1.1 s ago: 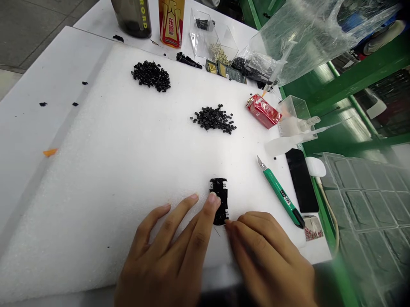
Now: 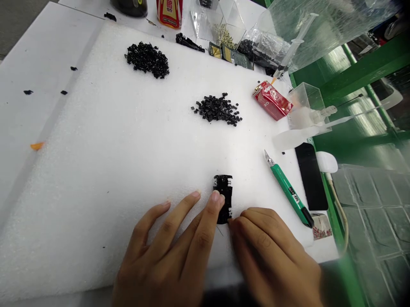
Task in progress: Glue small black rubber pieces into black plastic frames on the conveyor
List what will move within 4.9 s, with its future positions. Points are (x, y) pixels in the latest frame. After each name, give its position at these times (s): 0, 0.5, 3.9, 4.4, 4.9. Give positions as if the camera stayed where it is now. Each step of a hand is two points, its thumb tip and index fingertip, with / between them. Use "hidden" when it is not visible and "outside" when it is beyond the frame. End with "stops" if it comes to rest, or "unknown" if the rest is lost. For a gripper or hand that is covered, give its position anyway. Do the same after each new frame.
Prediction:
black plastic frame: hidden hidden hidden (215, 190) (220, 197)

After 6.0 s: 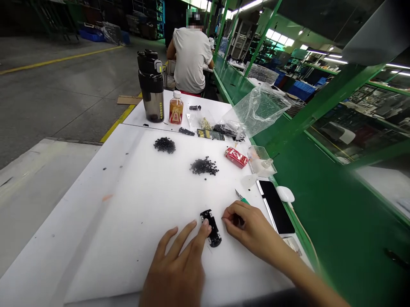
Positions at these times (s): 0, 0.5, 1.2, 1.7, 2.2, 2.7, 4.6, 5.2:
white glue bottle: (248, 182) (248, 182) (248, 182) (253, 179) (259, 222) (257, 223) (241, 195) (241, 195)
thin metal pick: hidden hidden hidden hidden hidden hidden (265, 219) (238, 224)
left hand: (193, 252)/(211, 228) (193, 248)/(213, 219) (195, 252)/(215, 228) (199, 260)/(216, 243) (198, 259)/(217, 244) (198, 258)/(218, 244) (189, 255)/(214, 243) (192, 256)/(215, 242)
right hand: (229, 221)/(228, 226) (220, 249)/(214, 246) (232, 252)/(221, 244) (250, 178)/(247, 173) (248, 209)/(257, 228) (246, 207)/(252, 231) (295, 210)/(307, 199) (240, 226)/(250, 208)

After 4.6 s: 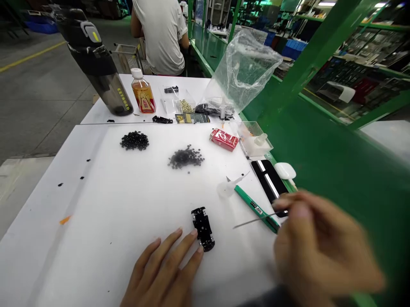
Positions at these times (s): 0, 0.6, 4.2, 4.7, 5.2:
black plastic frame: hidden hidden hidden (270, 226) (193, 234)
thin metal pick: (258, 219) (226, 227) hidden hidden hidden
right hand: (296, 200)/(313, 186) (231, 226)/(236, 206) unknown

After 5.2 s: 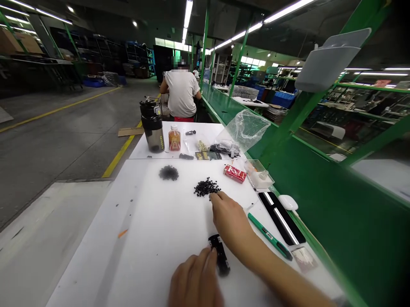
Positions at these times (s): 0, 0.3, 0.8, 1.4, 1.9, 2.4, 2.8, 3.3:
white glue bottle: (242, 215) (242, 215) (242, 215) (242, 215) (242, 215) (242, 215) (242, 215) (265, 245)
right hand: (229, 212)/(217, 213) (216, 205)/(209, 207) (240, 251)/(236, 249) (242, 254)/(239, 256) (235, 283)/(222, 277) (241, 287)/(227, 274) (239, 220)/(240, 203) (254, 228)/(267, 248)

